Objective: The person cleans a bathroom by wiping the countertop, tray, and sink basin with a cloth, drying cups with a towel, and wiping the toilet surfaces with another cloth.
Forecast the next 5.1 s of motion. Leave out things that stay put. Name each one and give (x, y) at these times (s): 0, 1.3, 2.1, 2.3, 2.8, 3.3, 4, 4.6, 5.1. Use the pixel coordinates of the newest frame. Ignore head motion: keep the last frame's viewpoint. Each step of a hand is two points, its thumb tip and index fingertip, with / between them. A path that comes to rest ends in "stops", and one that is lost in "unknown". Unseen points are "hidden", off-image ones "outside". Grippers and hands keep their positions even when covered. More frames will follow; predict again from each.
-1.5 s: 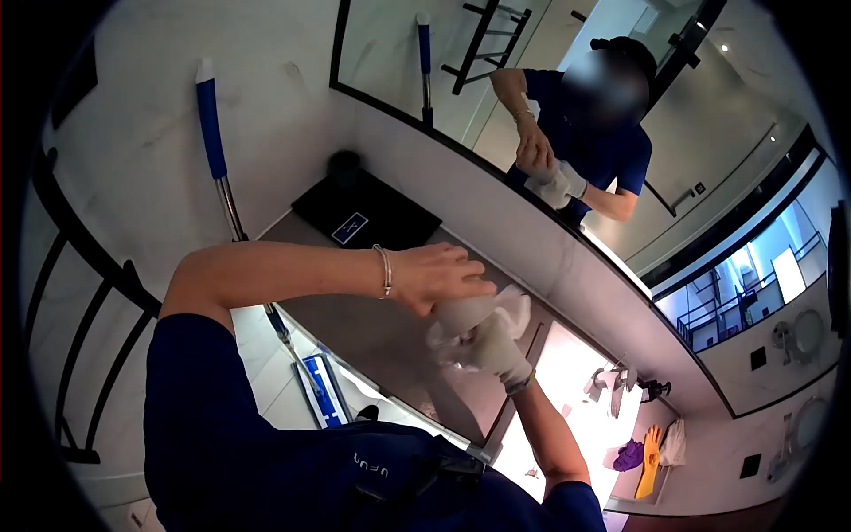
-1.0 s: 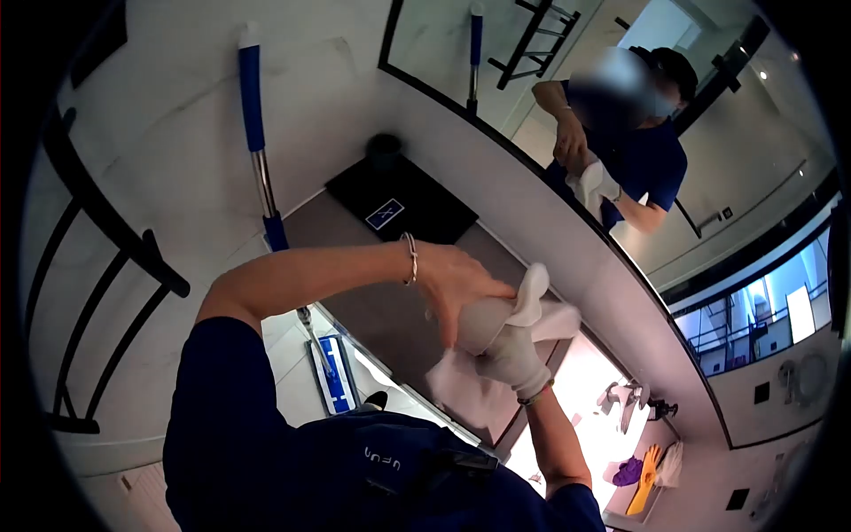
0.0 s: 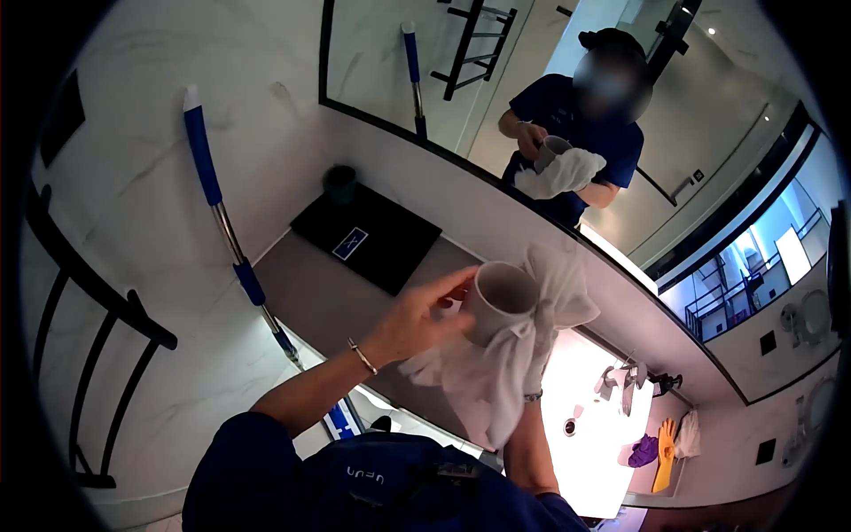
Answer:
gray cup: (501, 301) (366, 192) hidden hidden hidden hidden hidden hidden hidden
white towel: (512, 346) (499, 440) outside outside outside outside outside hidden hidden
left hand: (474, 335)/(474, 271) (384, 203)/(354, 185) outside outside outside outside outside outside (661, 483)/(661, 477)
right hand: (534, 302)/(526, 286) (569, 428)/(572, 418) outside outside outside outside outside outside (674, 531)/(672, 528)

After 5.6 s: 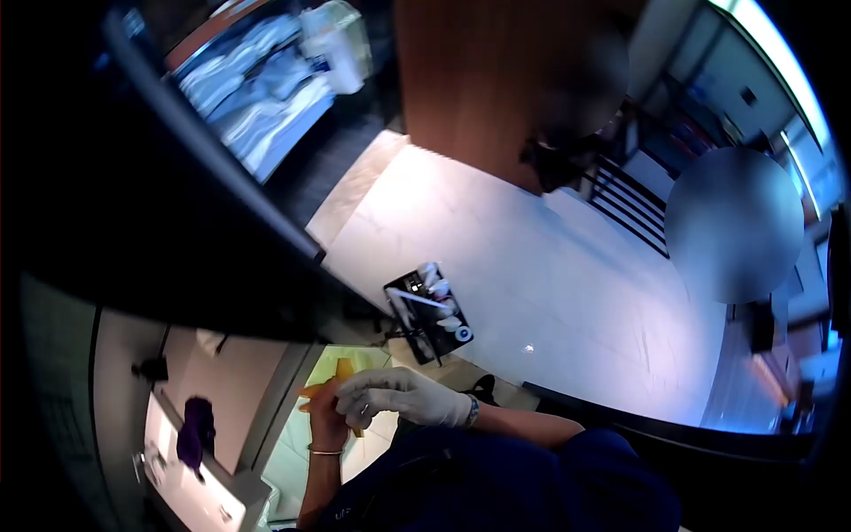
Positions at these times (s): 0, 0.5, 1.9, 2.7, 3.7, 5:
yellow rubber glove: (342, 388) (599, 269) (631, 261) hidden (489, 441) outside
brown cloth: hidden hidden (604, 130) (570, 170) (669, 397) outside
left hand: (331, 385)/(340, 389) (575, 262)/(579, 267) (631, 254)/(630, 259) (548, 191)/(540, 189) (639, 345)/(631, 363) (615, 512)/(626, 516)
right hand: (370, 397)/(343, 390) (588, 280)/(580, 284) (630, 261)/(630, 271) (523, 257)/(524, 263) (524, 454)/(518, 448) outside

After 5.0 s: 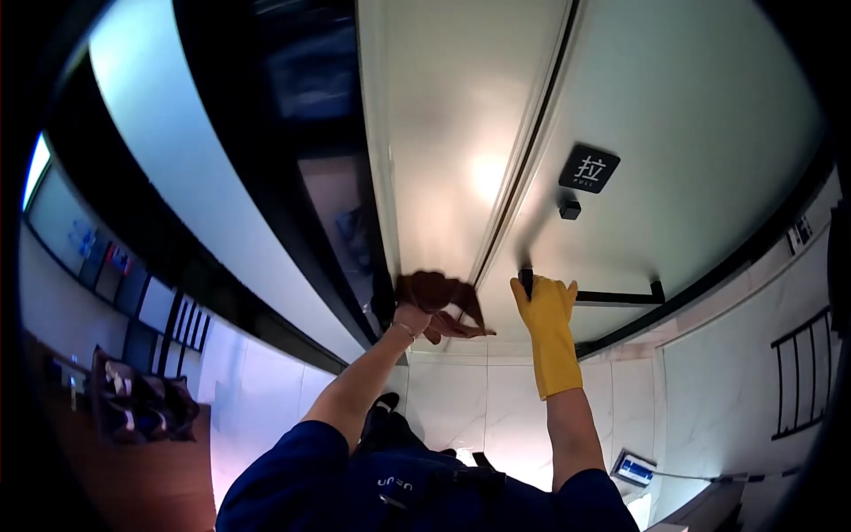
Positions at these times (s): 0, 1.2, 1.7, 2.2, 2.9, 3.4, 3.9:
yellow rubber glove: (549, 332) (630, 509) (662, 374) (662, 253) (612, 218) (553, 146) (531, 175)
brown cloth: (443, 303) (445, 340) (686, 226) (640, 170) (565, 121) (502, 141) (496, 140)
frosted glass door: (652, 186) (687, 374) (703, 371) (703, 371) hidden hidden hidden
left hand: (432, 303)/(436, 283) (453, 344)/(449, 338) (608, 279)/(622, 286) (610, 232)/(599, 213) (521, 109)/(524, 114) (458, 140)/(453, 149) (476, 163)/(467, 160)
right hand: (518, 282)/(534, 294) (633, 466)/(658, 453) (667, 339)/(672, 322) (642, 242)/(644, 238) (589, 223)/(585, 220) (535, 147)/(537, 142) (517, 168)/(519, 173)

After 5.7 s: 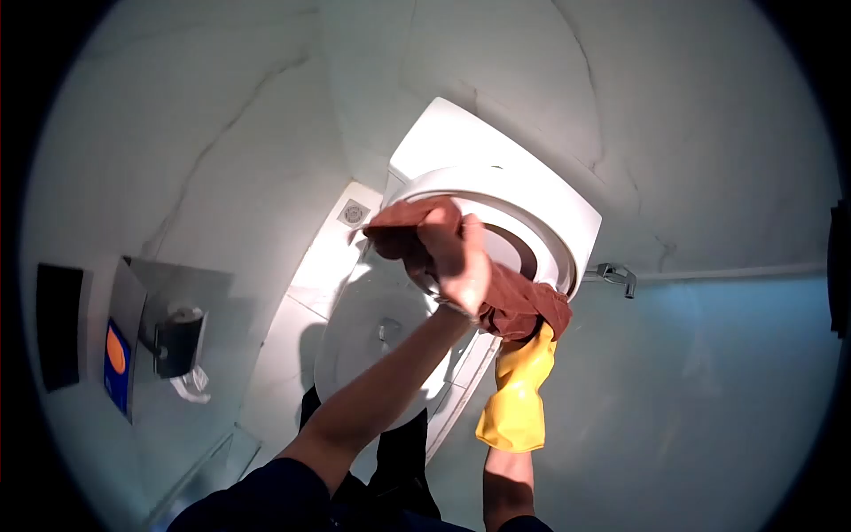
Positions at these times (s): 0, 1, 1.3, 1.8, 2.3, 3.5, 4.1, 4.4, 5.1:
yellow rubber glove: (519, 392) (532, 391) (437, 330) (362, 421) (437, 327) (504, 374) (528, 213) (542, 268) (404, 299)
brown cloth: (495, 286) (494, 337) (410, 298) (311, 404) (389, 308) (457, 334) (497, 155) (474, 216) (359, 257)
white toilet seat: (485, 239) (379, 378) (348, 374) (358, 363) (356, 357) (356, 357) (356, 357) hidden hidden
white toilet lid: (492, 219) (492, 219) (492, 219) (492, 219) (492, 219) (492, 219) (427, 342) (408, 359) (378, 376)
left hand: (467, 217)/(445, 213) (398, 429)/(401, 428) (326, 432)/(341, 423) (300, 436)/(330, 422) (312, 429)/(334, 419) (372, 235)/(362, 204) (318, 329)/(358, 324) (284, 363)/(332, 362) (285, 407)/(305, 388)
right hand: (512, 324)/(545, 308) (487, 350)/(500, 318) (393, 301)/(409, 288) (326, 431)/(314, 414) (404, 301)/(399, 289) (475, 332)/(477, 321) (477, 148)/(471, 122) (495, 250)/(472, 234) (363, 278)/(358, 257)

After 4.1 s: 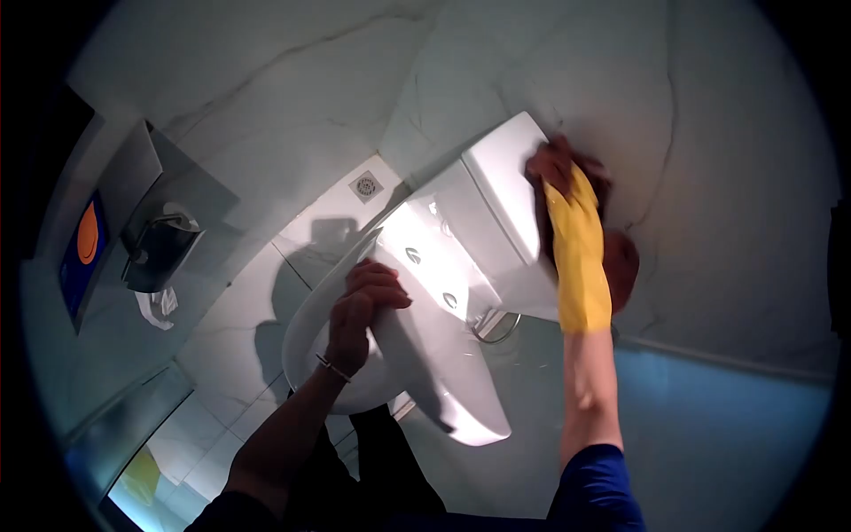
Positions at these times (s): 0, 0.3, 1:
yellow rubber glove: (578, 253) (575, 304) (415, 290)
brown cloth: (572, 193) (533, 237) (384, 233)
white toilet lid: (432, 339) (406, 350) (356, 360)
left hand: (368, 295)/(404, 302) (306, 320)/(356, 334) (259, 364)/(285, 349)
right hand: (557, 179)/(561, 155) (538, 274)/(527, 253) (381, 255)/(382, 232)

